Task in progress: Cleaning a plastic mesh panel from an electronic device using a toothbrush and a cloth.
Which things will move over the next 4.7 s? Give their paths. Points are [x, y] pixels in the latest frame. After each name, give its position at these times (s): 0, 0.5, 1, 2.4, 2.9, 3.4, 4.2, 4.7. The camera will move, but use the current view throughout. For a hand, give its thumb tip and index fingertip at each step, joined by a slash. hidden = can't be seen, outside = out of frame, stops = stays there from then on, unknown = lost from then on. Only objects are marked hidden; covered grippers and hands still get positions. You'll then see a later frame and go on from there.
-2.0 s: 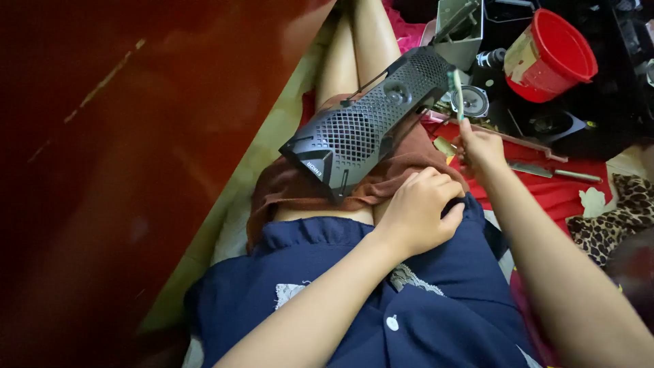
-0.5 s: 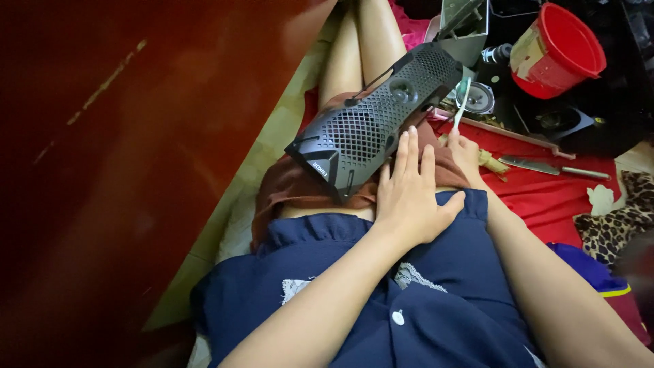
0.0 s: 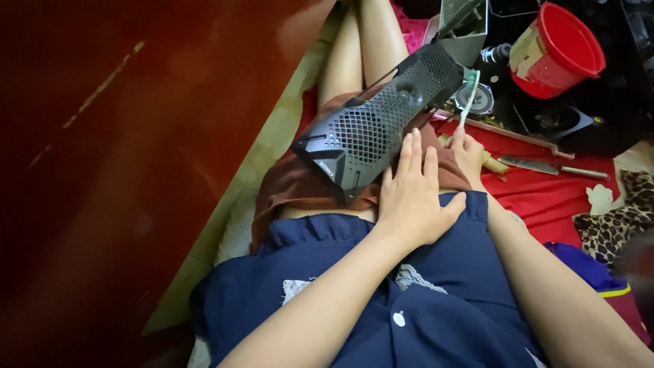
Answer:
white and teal toothbrush: [464, 114] [463, 107] [468, 112] [418, 143] [394, 152] [420, 141] [429, 140] [408, 160]
left hand: [461, 196]/[430, 147] [464, 197]/[435, 147] [466, 194]/[436, 145] [449, 184]/[454, 153] [441, 182]/[438, 141] [445, 181]/[438, 136] [450, 184]/[443, 144] [448, 191]/[439, 142]
right hand: [456, 130]/[444, 148] [459, 116]/[444, 137] [458, 128]/[456, 139] [423, 143]/[410, 163] [417, 137]/[404, 170] [447, 126]/[427, 162] [457, 125]/[434, 153] [440, 135]/[421, 169]

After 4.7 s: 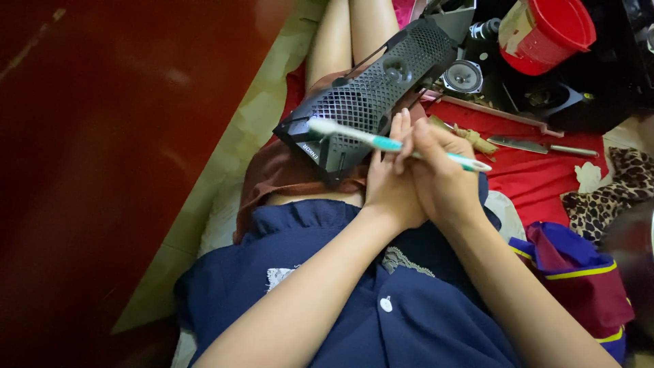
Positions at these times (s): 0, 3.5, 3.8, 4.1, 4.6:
white and teal toothbrush: [393, 145] [375, 142] [360, 130] [315, 157] [310, 160]
left hand: [435, 177]/[426, 128] [453, 172]/[426, 130] [336, 177]/[382, 164] [449, 176]/[422, 127] [450, 178]/[423, 128]
right hand: [426, 118]/[408, 154] [345, 163]/[357, 165] [298, 187]/[342, 175] [264, 226]/[302, 191] [243, 232]/[283, 182]

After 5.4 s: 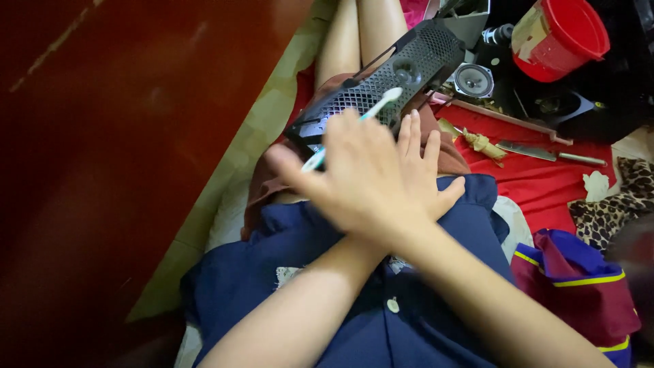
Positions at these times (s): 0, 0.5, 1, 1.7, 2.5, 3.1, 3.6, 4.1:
white and teal toothbrush: [354, 128] [367, 125] [363, 116] [347, 153] [297, 190] [301, 171] [303, 163] [285, 169]
right hand: [275, 161]/[330, 152] [289, 146]/[344, 146] [288, 139]/[342, 140] [286, 193]/[338, 160] [219, 275]/[271, 227] [235, 254]/[274, 209] [238, 241]/[279, 201] [233, 256]/[272, 209]

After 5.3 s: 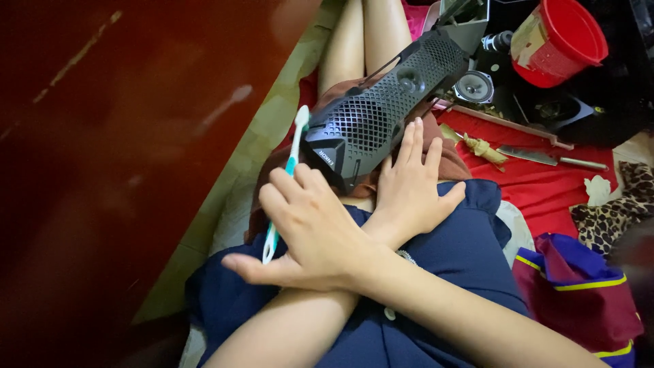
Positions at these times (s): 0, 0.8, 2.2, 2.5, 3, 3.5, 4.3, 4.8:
white and teal toothbrush: [288, 174] [283, 181] [401, 146] [409, 145] [421, 120] [420, 116] [417, 116] [423, 117]
left hand: [459, 187]/[433, 136] [460, 187]/[434, 137] [450, 193]/[436, 175] [447, 191]/[427, 141] [442, 194]/[422, 139] [436, 193]/[416, 139] stops
right hand: [232, 263]/[270, 215] [235, 270]/[272, 218] [421, 116]/[422, 134] [436, 96]/[426, 128] [465, 85]/[443, 117] [460, 84]/[441, 115] [459, 83]/[442, 112] [457, 88]/[446, 113]

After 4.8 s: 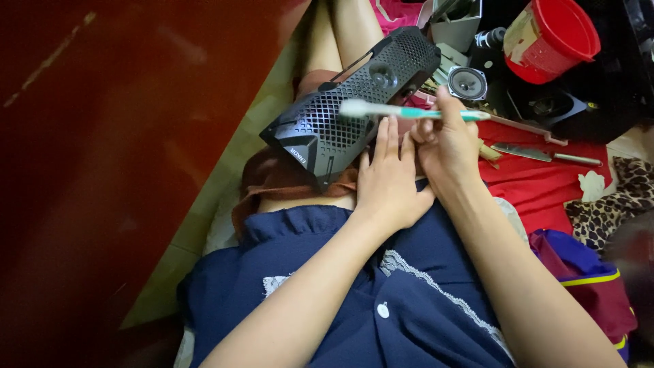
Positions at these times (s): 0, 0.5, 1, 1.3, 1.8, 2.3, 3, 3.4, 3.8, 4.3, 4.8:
white and teal toothbrush: [414, 112] [413, 108] [397, 120] [400, 117] [393, 132] [396, 122] [380, 127] [402, 141] [405, 128] [392, 141] [400, 129]
right hand: [446, 83]/[437, 107] [450, 81]/[432, 105] [427, 82]/[414, 108] [430, 85]/[418, 110] [415, 89]/[408, 120] [426, 85]/[413, 115] [408, 90]/[393, 116] [420, 90]/[415, 123] [434, 82]/[420, 118] [412, 87]/[404, 121] [429, 83]/[417, 119]

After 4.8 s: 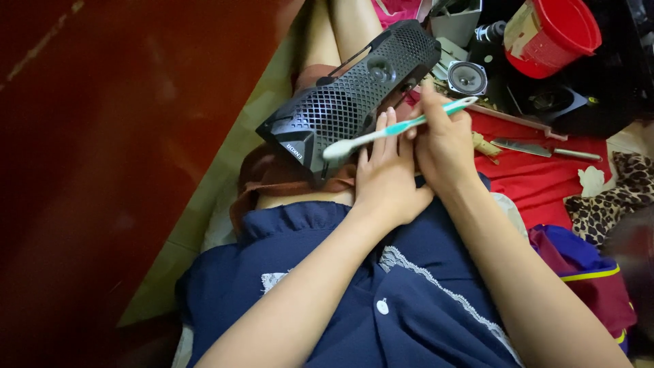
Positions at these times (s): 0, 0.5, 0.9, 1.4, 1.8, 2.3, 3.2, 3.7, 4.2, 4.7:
white and teal toothbrush: [401, 127] [409, 115] [416, 117] [430, 110] [430, 112] [426, 124] [388, 128] [392, 123] [395, 115] [389, 114]
left hand: [427, 186]/[407, 127] [427, 187]/[407, 126] [433, 184]/[406, 128] [439, 176]/[404, 126] [439, 178]/[406, 130] [441, 178]/[406, 127] [426, 189]/[407, 131] stops
right hand: [430, 80]/[417, 117] [447, 78]/[424, 111] [453, 77]/[433, 110] [465, 76]/[450, 100] [465, 73]/[444, 104] [461, 78]/[444, 112] [411, 82]/[396, 109] [414, 84]/[406, 104] [424, 80]/[411, 100] [417, 84]/[405, 113]

